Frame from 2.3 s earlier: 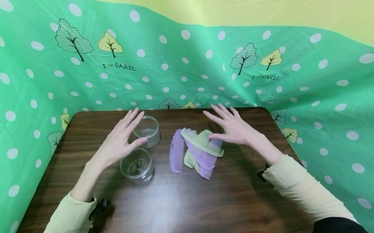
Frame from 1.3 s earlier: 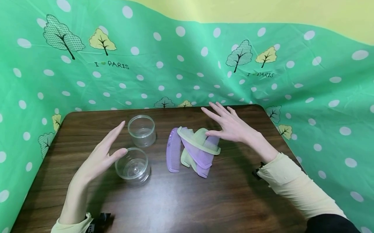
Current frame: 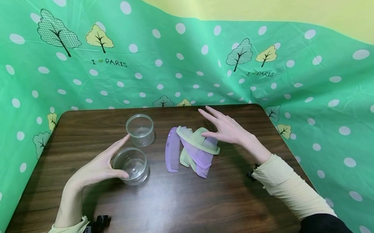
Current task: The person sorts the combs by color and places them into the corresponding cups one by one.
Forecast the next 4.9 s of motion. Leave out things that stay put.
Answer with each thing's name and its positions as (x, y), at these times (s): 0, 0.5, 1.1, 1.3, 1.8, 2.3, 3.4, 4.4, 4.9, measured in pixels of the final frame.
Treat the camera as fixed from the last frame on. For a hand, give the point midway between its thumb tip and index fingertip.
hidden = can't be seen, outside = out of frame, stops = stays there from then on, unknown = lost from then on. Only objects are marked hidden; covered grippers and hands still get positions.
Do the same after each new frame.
light green comb: (198, 141) (198, 141) (198, 141) (198, 141) (198, 141) (198, 141) (196, 141) (196, 139) (196, 132)
right hand: (206, 123) (203, 126) (201, 127) (200, 128) (197, 131) (194, 136) (196, 139) (198, 133) (201, 128)

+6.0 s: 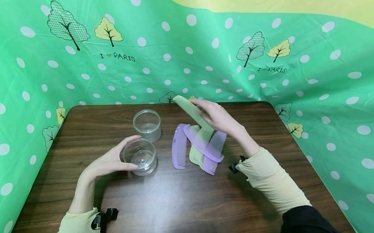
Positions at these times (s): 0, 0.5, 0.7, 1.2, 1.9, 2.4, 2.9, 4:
light green comb: (195, 115) (184, 110) (179, 109) (164, 111) (156, 110) (145, 119) (141, 127) (141, 138)
right hand: (200, 106) (193, 103) (189, 103) (175, 105) (167, 104) (156, 113) (152, 121) (151, 133)

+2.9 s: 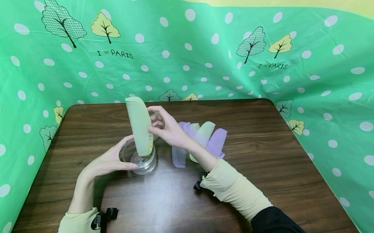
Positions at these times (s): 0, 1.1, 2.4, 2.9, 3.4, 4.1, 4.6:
light green comb: (140, 126) (140, 137) (139, 145) stops
right hand: (151, 120) (150, 132) (151, 135) (169, 126) (186, 120) (194, 117) (202, 121)

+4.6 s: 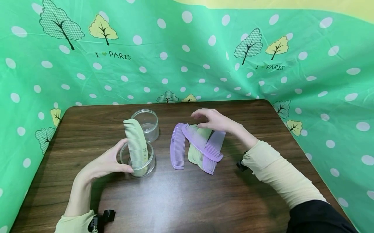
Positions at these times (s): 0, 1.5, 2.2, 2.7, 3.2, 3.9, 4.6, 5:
light green comb: (200, 142) (199, 143) (199, 141) (200, 140) (200, 140) (201, 139) (203, 132) (201, 126)
right hand: (200, 122) (208, 135) (210, 135) (210, 134) (211, 133) (212, 132) (214, 126) (214, 120)

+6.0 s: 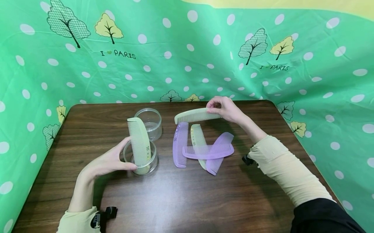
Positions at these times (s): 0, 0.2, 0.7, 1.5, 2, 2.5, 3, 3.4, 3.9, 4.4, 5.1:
light green comb: (198, 115) (196, 115) (187, 116) (175, 113) (166, 112) (157, 111) (144, 116) (132, 124) (131, 132) (133, 137) (138, 144)
right hand: (213, 110) (211, 110) (204, 112) (193, 113) (182, 110) (174, 115) (160, 123) (151, 131) (151, 139) (152, 142) (154, 140)

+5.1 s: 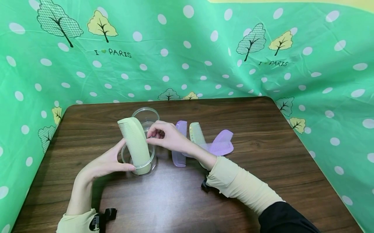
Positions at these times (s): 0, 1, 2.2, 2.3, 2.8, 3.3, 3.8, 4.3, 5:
right hand: (152, 141) (178, 131) (198, 140) (199, 141) (201, 141) (204, 141) (208, 137) (210, 133) (210, 128)

